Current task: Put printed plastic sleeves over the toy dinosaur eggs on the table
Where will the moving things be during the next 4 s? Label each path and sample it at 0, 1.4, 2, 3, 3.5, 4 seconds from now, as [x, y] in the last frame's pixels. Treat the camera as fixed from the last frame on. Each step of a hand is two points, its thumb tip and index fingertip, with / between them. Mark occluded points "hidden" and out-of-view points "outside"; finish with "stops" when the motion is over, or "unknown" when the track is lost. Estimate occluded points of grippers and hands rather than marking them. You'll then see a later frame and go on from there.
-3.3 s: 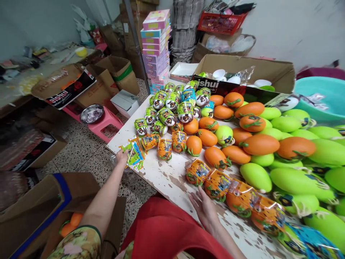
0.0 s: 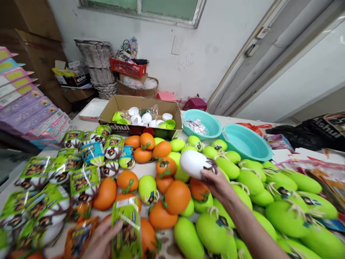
white toy dinosaur egg: [196, 165] hidden hidden hidden hidden outside

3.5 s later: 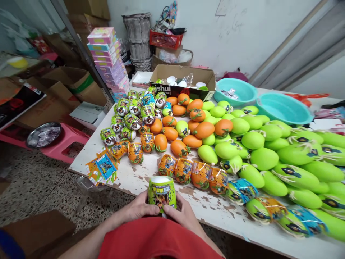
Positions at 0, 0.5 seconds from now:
green printed plastic sleeve: [162, 195] [148, 174]
white toy dinosaur egg: [162, 191] [150, 180]
left hand: [158, 210]/[167, 193] [150, 181]/[151, 178]
right hand: [165, 207]/[164, 195] [169, 185]/[168, 180]

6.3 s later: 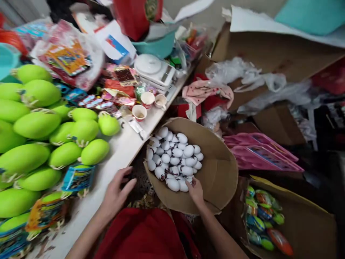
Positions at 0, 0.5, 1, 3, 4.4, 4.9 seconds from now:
bunch of white toy eggs: [179, 183] [178, 183] [187, 180] [103, 172] outside hidden
left hand: [129, 178]/[127, 168] [175, 158]/[168, 154] [185, 170]/[182, 174] [37, 169]/[84, 159] outside unknown
right hand: [184, 178]/[186, 175] [172, 188]/[172, 177] [198, 175]/[194, 178] [116, 131]/[123, 130] outside [166, 172]/[169, 165]

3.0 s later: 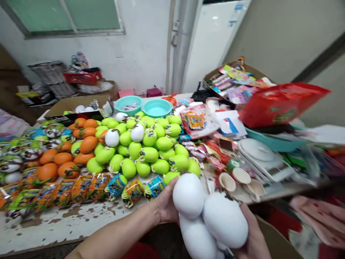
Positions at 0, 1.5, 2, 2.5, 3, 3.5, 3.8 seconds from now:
bunch of white toy eggs: [208, 218] [123, 123] hidden hidden hidden hidden hidden
left hand: [174, 177]/[194, 193] [126, 126]/[122, 118] unknown
right hand: [235, 201]/[226, 197] [130, 115]/[135, 113] outside outside outside outside outside

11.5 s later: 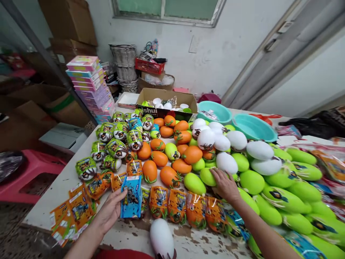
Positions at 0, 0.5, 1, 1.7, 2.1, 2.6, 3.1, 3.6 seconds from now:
blue printed plastic sleeve: [131, 197] [144, 204] [138, 221] [129, 216] [138, 213] [136, 212] [139, 205] [134, 216]
green toy dinosaur egg: [222, 184] [183, 215] [156, 236] [156, 226] [149, 230] [142, 225] [143, 220] [137, 233]
left hand: [129, 192]/[129, 188] [144, 195]/[148, 194] [144, 210]/[150, 209] [134, 203]/[137, 206] [140, 202]/[143, 205] [141, 201]/[134, 208] [132, 194]/[136, 187] [132, 228]/[142, 206]
right hand: [216, 184]/[210, 170] [194, 219]/[182, 205] [164, 217]/[149, 221] [160, 227]/[154, 222] [155, 229]/[147, 217] [146, 225]/[142, 209] [148, 224]/[145, 207] [148, 225]/[144, 211]

